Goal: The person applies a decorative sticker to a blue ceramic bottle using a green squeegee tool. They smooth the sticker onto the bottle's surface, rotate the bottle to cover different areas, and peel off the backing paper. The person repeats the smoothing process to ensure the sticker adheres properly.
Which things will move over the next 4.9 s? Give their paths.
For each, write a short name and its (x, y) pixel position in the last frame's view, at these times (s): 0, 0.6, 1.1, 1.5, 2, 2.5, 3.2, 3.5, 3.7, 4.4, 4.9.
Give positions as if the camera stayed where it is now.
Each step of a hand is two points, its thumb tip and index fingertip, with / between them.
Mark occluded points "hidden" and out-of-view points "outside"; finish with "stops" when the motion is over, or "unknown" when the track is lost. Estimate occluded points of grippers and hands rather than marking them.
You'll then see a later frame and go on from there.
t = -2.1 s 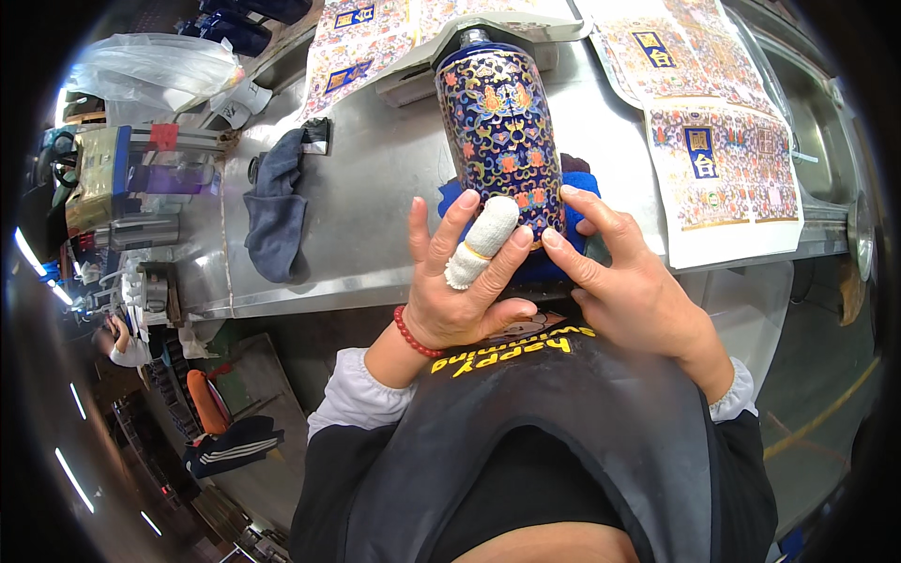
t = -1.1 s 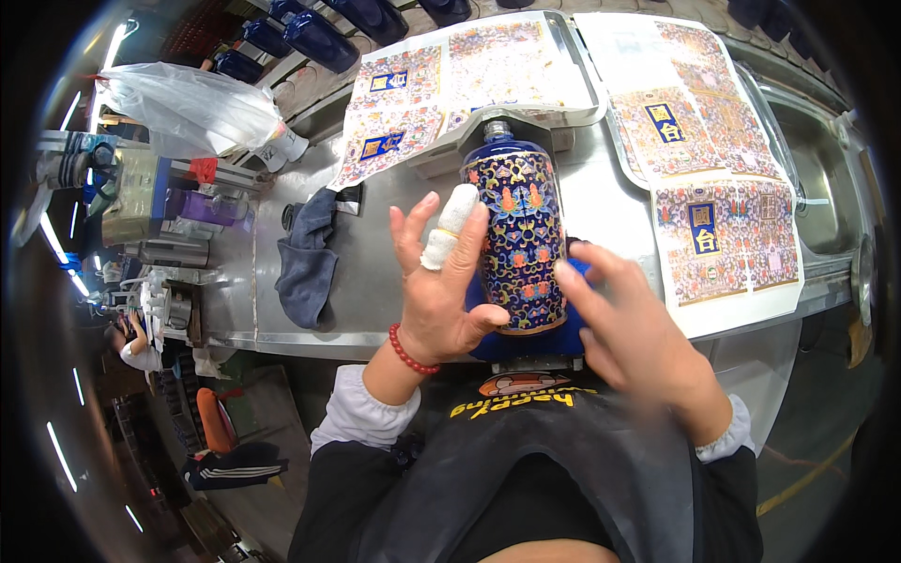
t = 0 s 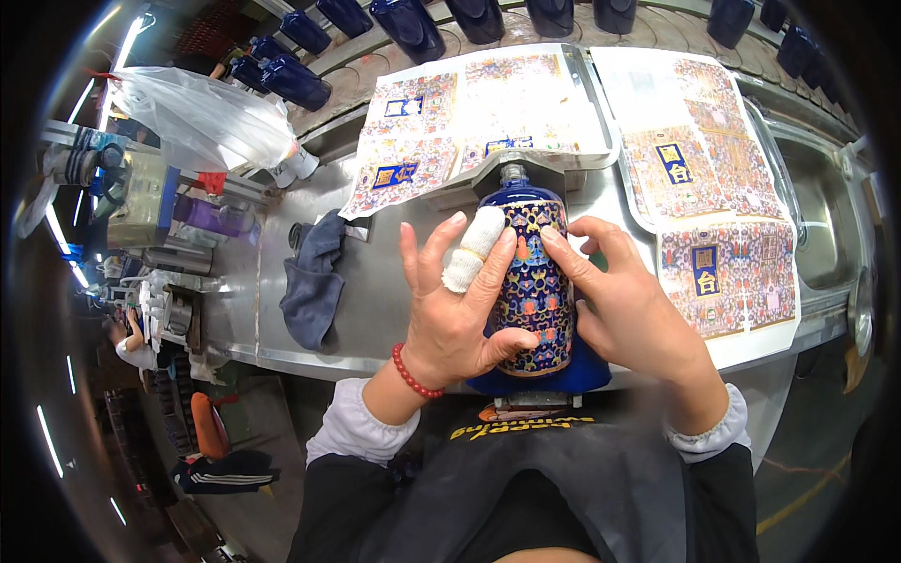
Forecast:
green squeegee: (597, 260) hidden hidden hidden hidden hidden hidden (631, 314) (625, 327) (602, 352) hidden
left hand: (544, 348)/(507, 237) (558, 327)/(507, 214) (593, 324)/(550, 198) (556, 319)/(494, 215) (575, 336)/(495, 193) (575, 359)/(503, 230) (535, 360)/(482, 276) (535, 362)/(523, 306) (528, 363)/(539, 335) (530, 373)/(536, 347) (542, 373)/(524, 301)
right hand: (591, 302)/(549, 235) (589, 286)/(550, 217) (586, 287)/(552, 215) (587, 293)/(556, 216) (586, 289)/(558, 212) (596, 303)/(558, 231) (638, 292)/(608, 228) (641, 299)/(646, 256) (625, 308)/(631, 275) (598, 374)/(567, 348) (582, 360)/(566, 320)

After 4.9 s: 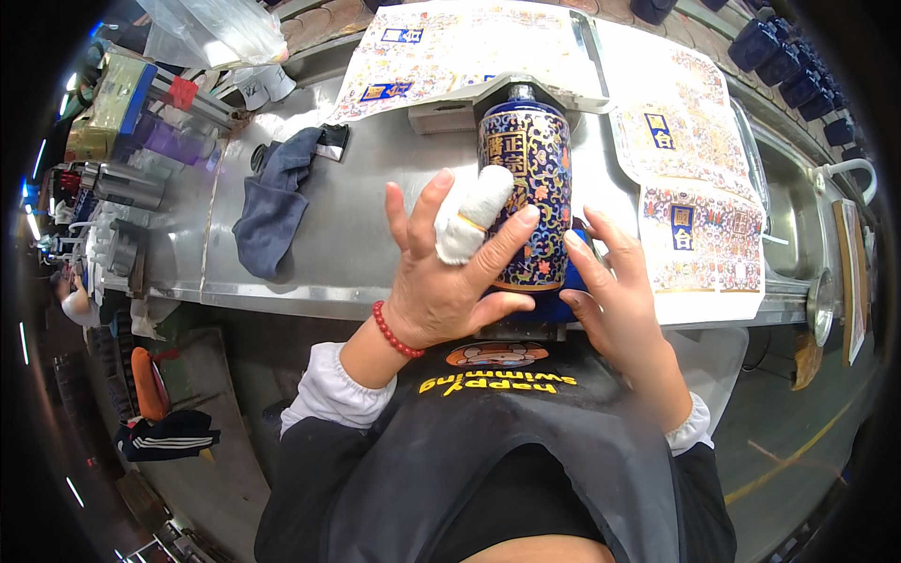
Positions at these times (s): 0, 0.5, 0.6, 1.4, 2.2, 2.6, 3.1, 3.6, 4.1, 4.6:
green squeegee: hidden hidden hidden (566, 274) (586, 153) (606, 156) (588, 161) (581, 161) (616, 220) (629, 247)
left hand: (531, 297)/(523, 214) (528, 260)/(509, 172) (527, 258)/(509, 170) (525, 290)/(489, 194) (509, 197)/(509, 118) (543, 211)/(536, 127) (507, 249)/(471, 139) (522, 284)/(493, 201) (540, 276)/(484, 174) (523, 283)/(473, 187)
right hand: (567, 292)/(561, 241) (550, 285)/(558, 219) (555, 284)/(561, 219) (558, 280)/(541, 246) (580, 124)/(578, 128) (606, 127)/(603, 129) (596, 126)/(591, 126) (582, 186)/(575, 144) (615, 208)/(615, 193) (630, 234)/(632, 214)

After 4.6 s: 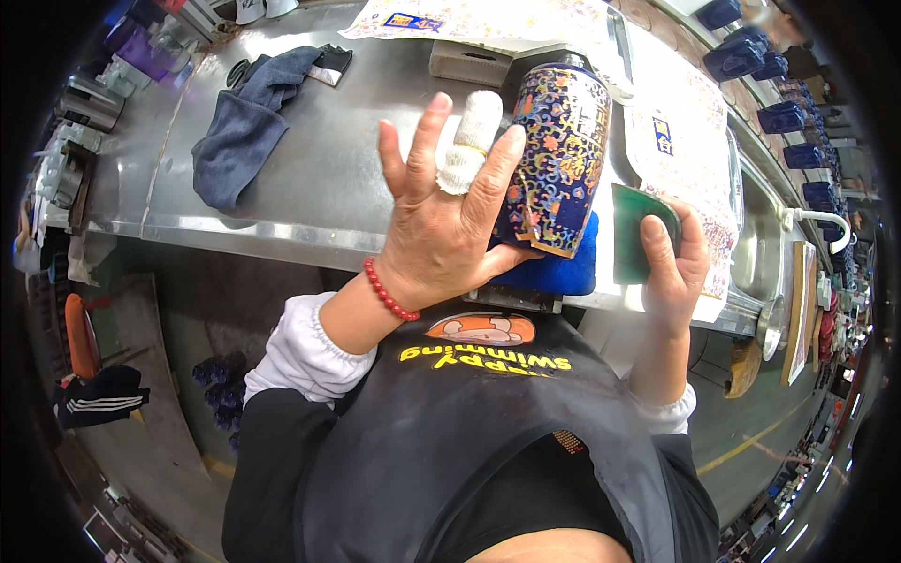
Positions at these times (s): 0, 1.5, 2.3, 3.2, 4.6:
left hand: (530, 249)/(516, 138) (511, 276)/(497, 191) (565, 225)/(528, 115) (534, 264)/(501, 128) (561, 177)/(532, 80)
right hand: (645, 222)/(647, 205) (620, 213)/(611, 169) (592, 208)/(603, 157) (592, 210)/(607, 157) (569, 153)/(564, 89)

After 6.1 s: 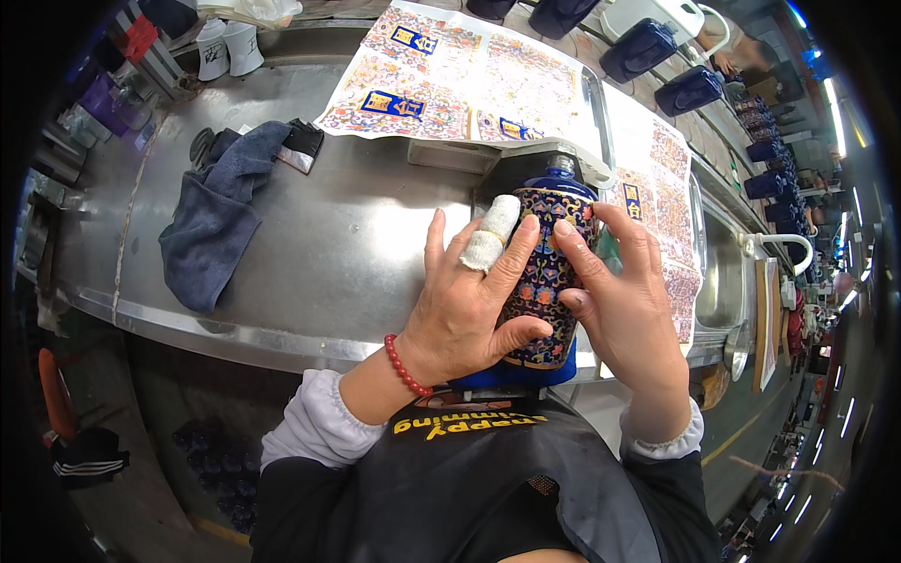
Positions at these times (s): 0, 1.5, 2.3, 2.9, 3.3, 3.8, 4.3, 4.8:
blue ceramic bottle with ornate decal: (546, 270) (545, 270) (551, 268) (558, 270) (560, 268) (564, 267) (562, 267) (547, 268)
green squeegee: (607, 249) (607, 249) (618, 217) (616, 241) (614, 241) (613, 240) (614, 241) (568, 297)
left hand: (552, 340)/(528, 221) (552, 361)/(529, 229) (564, 366)/(553, 231) (615, 321)/(577, 206) (608, 305)/(557, 198) (608, 325)/(574, 208) (607, 316)/(569, 199) (548, 360)/(508, 222)
right hand: (565, 295)/(561, 233) (564, 316)/(562, 249) (611, 213)/(609, 191) (617, 215)/(614, 205) (617, 214)/(615, 206) (618, 215)/(614, 203) (619, 215)/(613, 206) (583, 284)/(579, 257)

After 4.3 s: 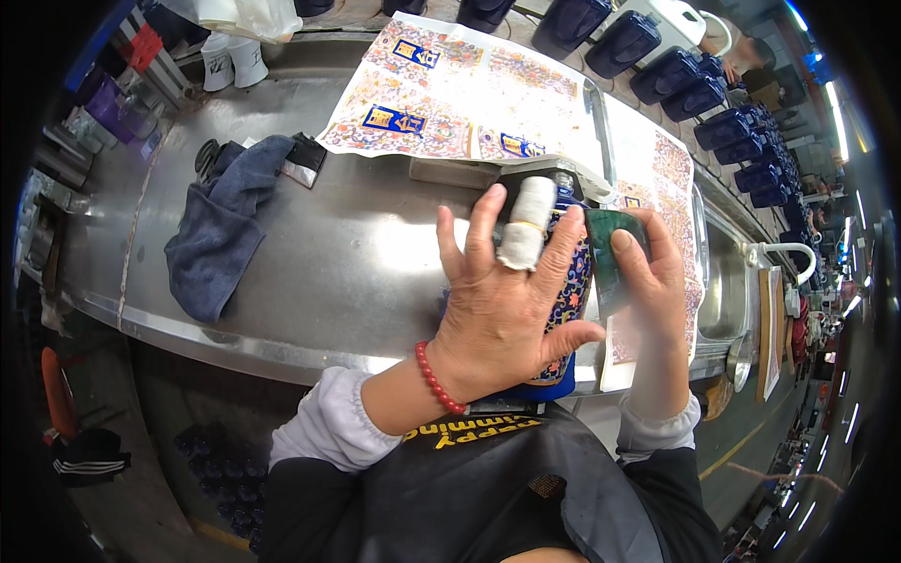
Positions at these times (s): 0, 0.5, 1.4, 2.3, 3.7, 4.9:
green squeegee: (612, 258) (564, 315) (622, 258) (622, 327) (563, 401) (560, 404)
left hand: (602, 335)/(566, 217) (544, 378)/(505, 241) (573, 346)/(532, 214) (530, 386)/(509, 277) (510, 373)/(516, 332) (502, 358)/(510, 325)
right hand: (617, 233)/(612, 222) (579, 303)/(575, 278) (620, 259)/(631, 240) (615, 339)/(621, 311) (575, 394)/(579, 361) (572, 398)/(574, 365)

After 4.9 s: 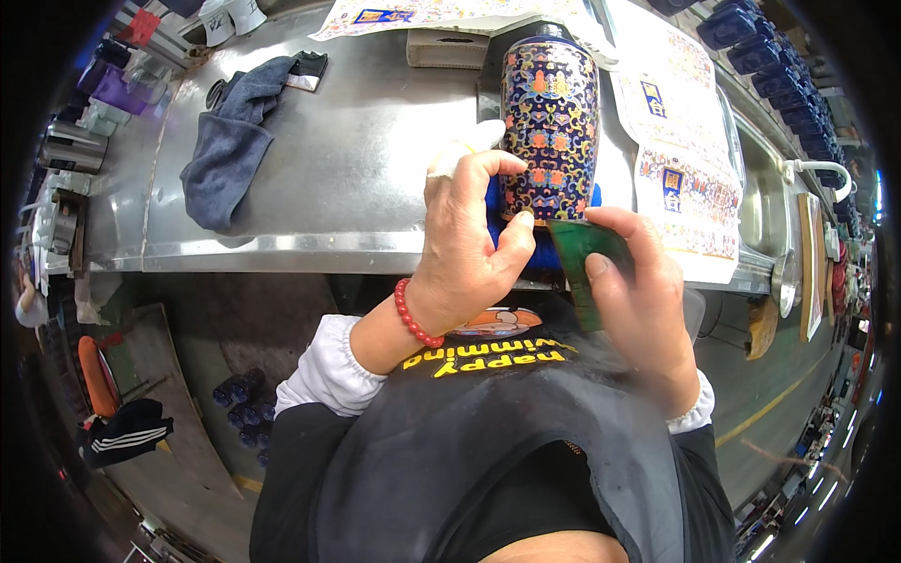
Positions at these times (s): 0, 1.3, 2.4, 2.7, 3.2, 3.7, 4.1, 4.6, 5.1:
green squeegee: (586, 267) (599, 273) (597, 264) (587, 263) (578, 256) (570, 252) (573, 251) (577, 251) (591, 255)
right hand: (598, 257)/(592, 210) (606, 266)/(613, 224) (598, 273)/(604, 235) (597, 265)/(601, 221) (588, 266)/(587, 225) (558, 305)/(553, 264) (558, 307)/(558, 261) (576, 296)/(570, 258) (595, 256)/(594, 212)

